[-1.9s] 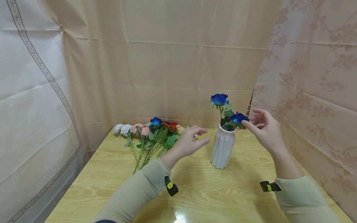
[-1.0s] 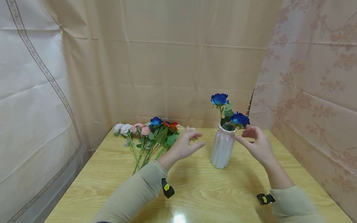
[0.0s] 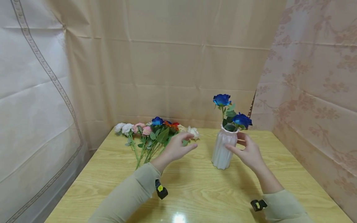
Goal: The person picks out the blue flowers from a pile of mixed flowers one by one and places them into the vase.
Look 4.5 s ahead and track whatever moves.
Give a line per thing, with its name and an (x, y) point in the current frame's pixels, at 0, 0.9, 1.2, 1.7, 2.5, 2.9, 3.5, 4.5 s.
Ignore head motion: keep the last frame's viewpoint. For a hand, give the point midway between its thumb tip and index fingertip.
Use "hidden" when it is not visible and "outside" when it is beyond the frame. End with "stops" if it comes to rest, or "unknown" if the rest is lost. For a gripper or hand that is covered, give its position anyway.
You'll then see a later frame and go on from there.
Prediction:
bunch of red, cream and white flowers: (169, 134) (169, 134) (169, 134) (169, 134) (169, 134) (169, 134) (175, 139) (182, 139)
left hand: (197, 140) (185, 135) (180, 132) (170, 122) (159, 124) (159, 131) (161, 141) (181, 150)

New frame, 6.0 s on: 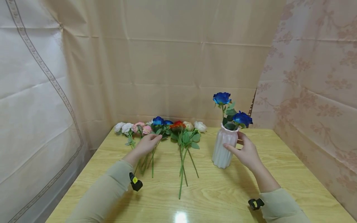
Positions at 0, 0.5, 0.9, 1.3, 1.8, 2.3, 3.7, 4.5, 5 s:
left hand: (161, 136) (151, 137) (143, 138) (141, 138) (140, 131) (142, 124) (152, 138) (150, 148) (148, 149)

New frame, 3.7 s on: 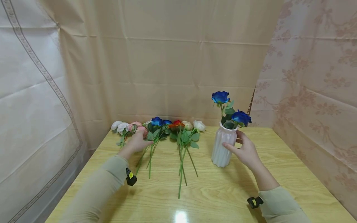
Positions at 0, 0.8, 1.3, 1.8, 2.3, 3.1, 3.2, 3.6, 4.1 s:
blue rose: (155, 129) (155, 129) (155, 129) (154, 129) (152, 126) (152, 121) (154, 120) (157, 120) (161, 121)
left hand: (151, 137) (149, 148) (147, 148) (146, 148) (147, 145) (152, 136) (154, 136) (158, 136) (163, 137)

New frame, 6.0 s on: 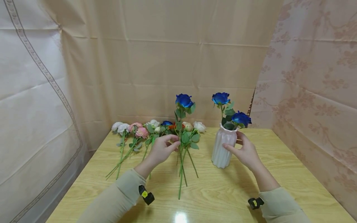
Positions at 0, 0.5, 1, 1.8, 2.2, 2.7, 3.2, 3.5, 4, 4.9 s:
blue rose: (181, 118) (180, 119) (179, 119) (182, 119) (183, 118) (186, 119) (189, 121) (192, 121) (196, 122) (198, 125)
left hand: (181, 141) (179, 142) (178, 142) (180, 142) (182, 142) (185, 143) (188, 144) (189, 145) (192, 146) (194, 148)
right hand: (230, 137) (231, 136) (235, 138) (217, 136) (209, 136) (200, 135) (195, 134) stops

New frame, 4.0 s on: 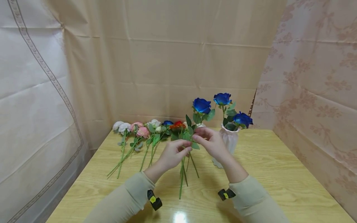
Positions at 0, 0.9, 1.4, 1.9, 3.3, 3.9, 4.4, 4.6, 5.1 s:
blue rose: (197, 123) (199, 125) (201, 124) (208, 119) (246, 100) (259, 93) (264, 85) (265, 83) (260, 83)
left hand: (193, 147) (195, 149) (190, 146) (185, 141) (199, 129) (205, 126) (209, 122) (210, 121) (213, 121)
right hand: (194, 133) (196, 135) (198, 134) (205, 130) (240, 108) (251, 102) (256, 94) (257, 92) (253, 92)

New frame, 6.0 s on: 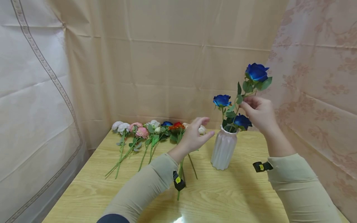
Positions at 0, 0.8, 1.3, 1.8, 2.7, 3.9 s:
blue rose: (247, 94) (236, 105) (231, 110) (231, 115) (227, 116) (230, 119)
left hand: (213, 126) (211, 131) (207, 136) (205, 139) stops
right hand: (240, 102) (234, 114) (229, 122) (228, 126) (226, 127) (239, 125)

